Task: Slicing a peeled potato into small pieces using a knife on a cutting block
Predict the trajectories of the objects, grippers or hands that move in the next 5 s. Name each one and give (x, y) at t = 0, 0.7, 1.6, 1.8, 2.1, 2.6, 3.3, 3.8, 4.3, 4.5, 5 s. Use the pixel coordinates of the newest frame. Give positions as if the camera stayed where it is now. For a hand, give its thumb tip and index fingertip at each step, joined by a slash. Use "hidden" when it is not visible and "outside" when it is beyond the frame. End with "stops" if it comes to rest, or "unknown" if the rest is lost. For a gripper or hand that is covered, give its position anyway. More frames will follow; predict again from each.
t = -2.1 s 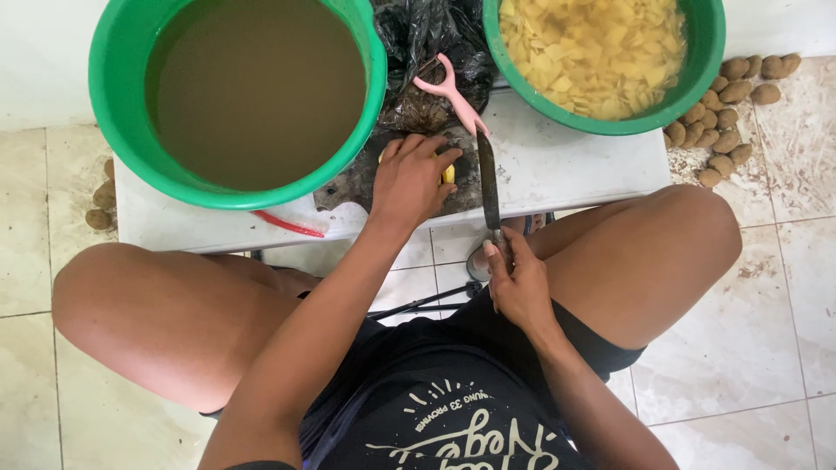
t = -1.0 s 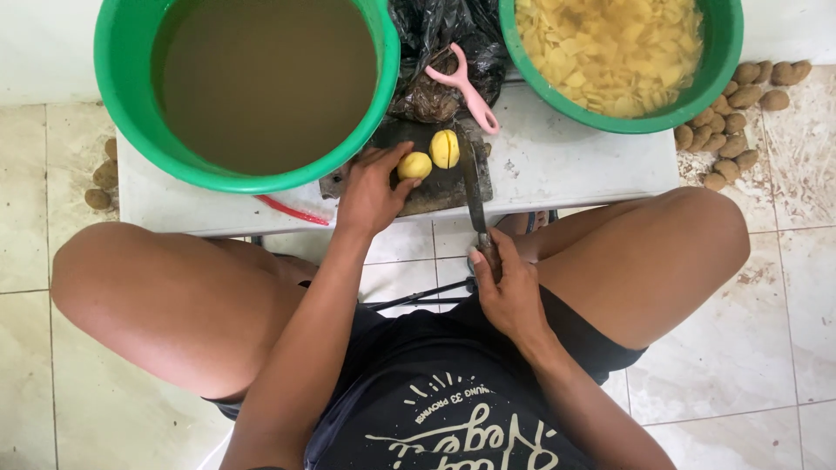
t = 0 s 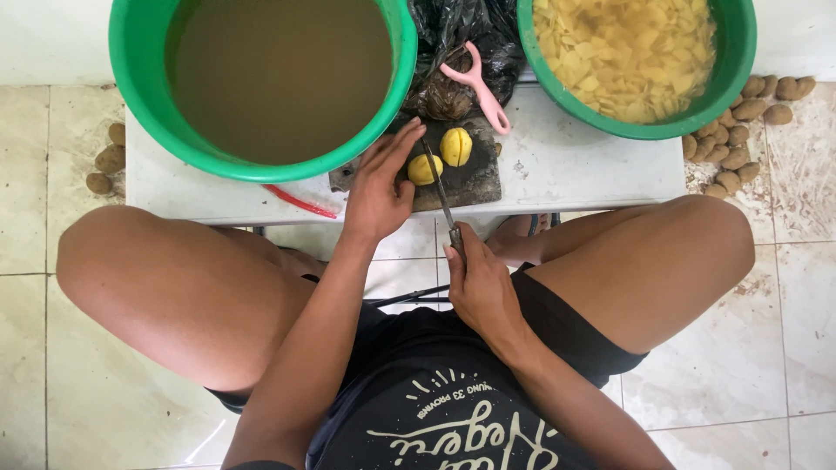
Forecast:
knife with wooden handle: (445, 205) (443, 210) (439, 208) (440, 206) (467, 195) (481, 204) (456, 207) (454, 207) (457, 204) (455, 201) (445, 201)
left hand: (403, 185)/(426, 127) (402, 180)/(426, 133) (402, 179)/(425, 140) (398, 181)/(416, 141) (403, 187)/(427, 146) (413, 185)/(431, 156) (425, 182)/(423, 147) (420, 177)/(426, 143) (423, 178)/(423, 144) (424, 179)/(423, 145) (419, 180)/(420, 139)
right hand: (448, 249)/(458, 224) (443, 248)/(458, 227) (442, 245)/(456, 229) (443, 246)/(456, 227) (471, 237)/(478, 215) (485, 243)/(490, 223) (451, 249)/(461, 227) (451, 248)/(462, 226) (456, 247)/(465, 226) (456, 243)/(463, 221) (443, 240)/(452, 219)

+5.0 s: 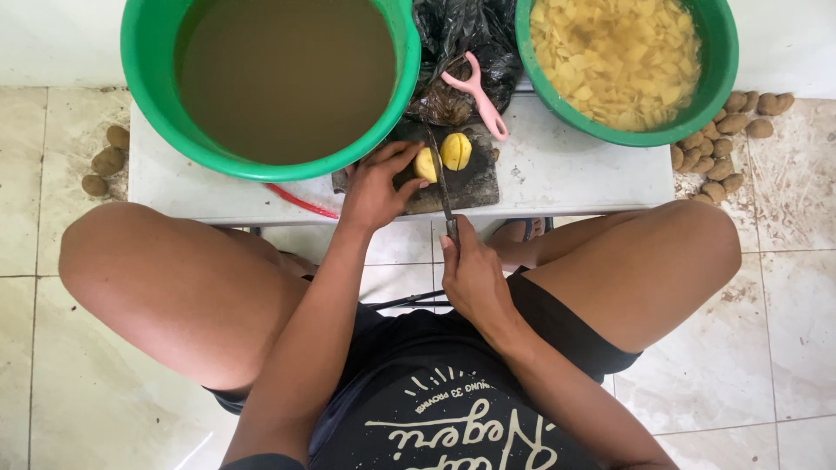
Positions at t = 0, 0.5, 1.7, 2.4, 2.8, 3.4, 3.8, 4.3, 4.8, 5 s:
knife with wooden handle: (445, 201) (443, 201) (438, 204) (440, 202) (442, 209) (445, 200) (448, 203) (465, 201) (524, 181) (522, 183)
small potato chunk: hidden hidden hidden hidden hidden (442, 145) (442, 145) (442, 145) (472, 191) (471, 195)
left hand: (419, 182)/(421, 141) (403, 170)/(437, 123) (399, 166)/(431, 135) (429, 180)/(424, 147) (428, 176)/(423, 147) (426, 177)/(422, 148) (437, 167)/(435, 131) (443, 154)/(439, 109) (467, 203)/(475, 183) (468, 201)/(469, 187)
right hand: (444, 239)/(452, 219) (441, 238)/(452, 220) (438, 238)/(450, 225) (438, 241)/(450, 227) (442, 238)/(451, 224) (445, 237)/(450, 217) (448, 240)/(454, 217) (463, 237)/(471, 215) (511, 219)/(526, 199) (512, 221)/(526, 201)

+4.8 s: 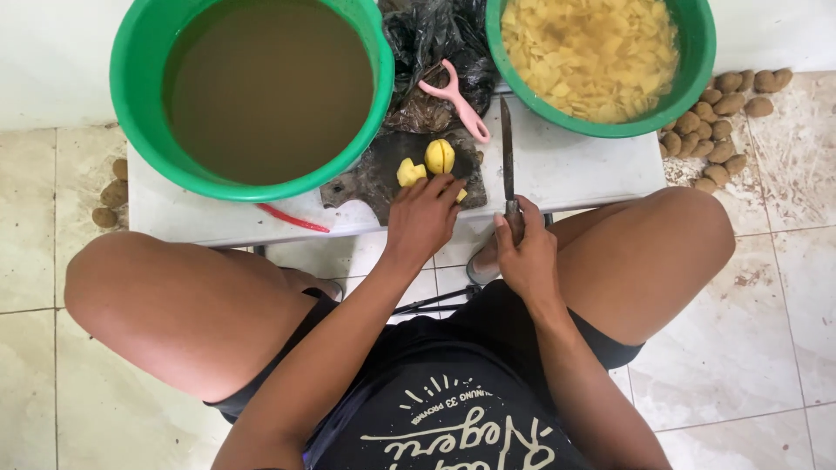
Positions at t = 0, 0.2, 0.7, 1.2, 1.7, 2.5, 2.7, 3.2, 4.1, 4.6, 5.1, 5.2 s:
knife with wooden handle: (509, 180) (508, 183) (507, 181) (509, 181) (507, 180) (498, 187) (494, 191) (495, 188) stops
peeled yellow potato: (410, 172) (410, 172) (410, 172) (410, 172) (423, 166) (415, 171) (416, 176) (419, 171) (388, 147) stops
small potato chunk: (461, 195) (460, 198) (430, 143) (428, 137) hidden hidden hidden hidden hidden hidden hidden hidden
left hand: (457, 206)/(463, 186) (458, 205)/(458, 191) (422, 150)/(429, 128) (424, 136)/(434, 115) (423, 158)/(434, 142) (423, 192)/(426, 155) (434, 194)/(424, 148) (430, 189)/(425, 156) (430, 171)/(419, 123) (445, 170)/(449, 154) (425, 143)/(421, 141) (428, 144)/(425, 134)
right hand: (499, 219)/(514, 198) (501, 221)/(514, 200) (501, 220)/(512, 198) (502, 221)/(513, 200) (502, 221)/(511, 199) (495, 225)/(503, 206) stops

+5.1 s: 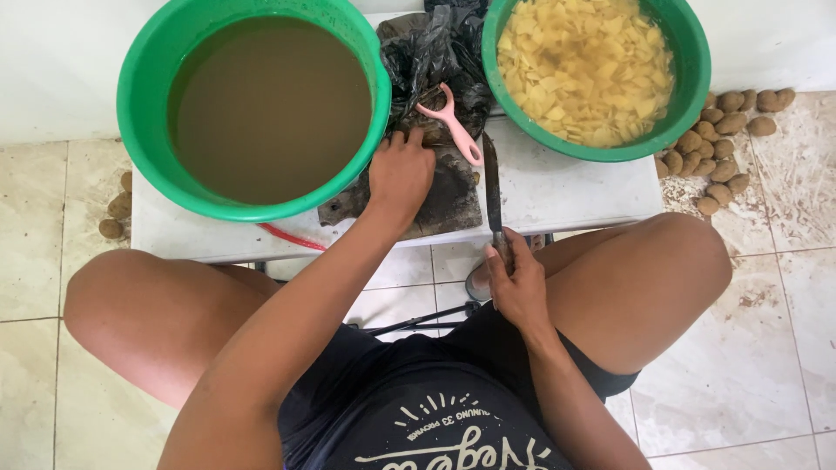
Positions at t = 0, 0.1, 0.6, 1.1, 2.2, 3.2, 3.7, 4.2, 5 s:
knife with wooden handle: (494, 211) (493, 213) (475, 208) (523, 202) (508, 166) (506, 172) (506, 172) (506, 172) (519, 177)
peeled yellow potato: (436, 177) (436, 177) (436, 177) (436, 177) (436, 177) (404, 161) stops
potato wedge: hidden hidden hidden hidden hidden hidden (420, 178) (418, 201) (424, 204)
left hand: (421, 163)/(418, 161) (424, 164)/(421, 155) (427, 189)/(434, 174) (442, 132)/(425, 126) (380, 229)/(386, 203) (391, 216)/(392, 194) (408, 216)/(412, 194) (410, 211)/(411, 196) (417, 201)/(415, 198)
right hand: (491, 251)/(499, 230) (489, 251)/(498, 231) (480, 252)/(489, 228) (520, 252)/(533, 219) (489, 195)/(499, 168) (405, 175)/(415, 146) (421, 183)/(429, 168) (437, 200)/(432, 186) (515, 216)/(534, 203)

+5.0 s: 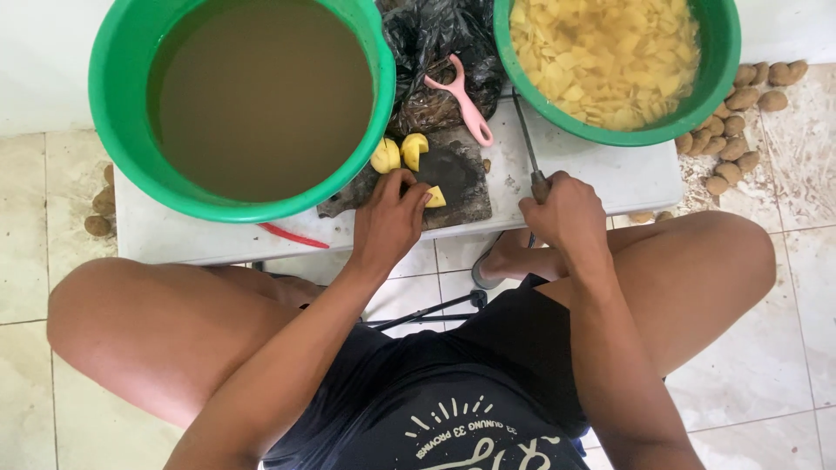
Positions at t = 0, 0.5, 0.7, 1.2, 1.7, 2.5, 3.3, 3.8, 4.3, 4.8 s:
knife with wooden handle: (536, 166) (493, 218) (473, 220) (466, 220) (464, 216) (462, 218) (459, 221) (454, 212) (462, 227) (472, 243)
left hand: (428, 194)/(425, 191) (434, 196)/(432, 186) (437, 194)/(438, 185) (442, 190)/(448, 184) (444, 189)/(446, 185) stops
right hand: (532, 207)/(550, 192) (494, 261)/(504, 252) (472, 258)/(482, 243) (466, 256)/(474, 244) (466, 254)/(474, 241) (463, 257)/(473, 244) (458, 257)/(467, 247) (453, 248)/(463, 240) (461, 264)/(473, 261) (479, 288)/(489, 286)

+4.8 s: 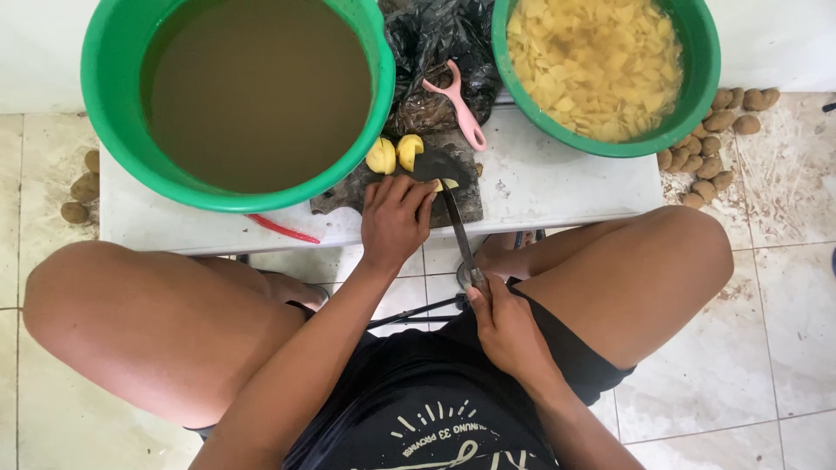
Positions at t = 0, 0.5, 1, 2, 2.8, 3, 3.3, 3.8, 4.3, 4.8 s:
knife with wooden handle: (464, 243) (457, 235) (454, 235) (459, 241) (484, 225) (487, 230) (488, 237) (505, 248) (501, 216) (473, 228)
thin potato slices: (451, 183) (451, 183) (451, 183) (451, 183) (456, 176) (458, 174) (456, 179) (449, 179) (459, 157) (460, 157)
left hand: (436, 192)/(435, 186) (435, 192)/(436, 189) (436, 191)/(436, 188) (436, 192)/(435, 184) (456, 209)/(458, 185) (462, 211)/(458, 187) (452, 205)/(451, 174) (431, 198)/(430, 186) (432, 192)/(431, 186) (439, 190)/(436, 184)
right hand: (469, 287)/(478, 286) (456, 281)/(468, 269) (453, 276)/(466, 266) (460, 282)/(470, 280) (487, 267)/(504, 241) (500, 275)/(510, 246) (496, 284)/(506, 255) (517, 290)/(525, 264) (518, 260)/(523, 232) (478, 269)/(484, 255)

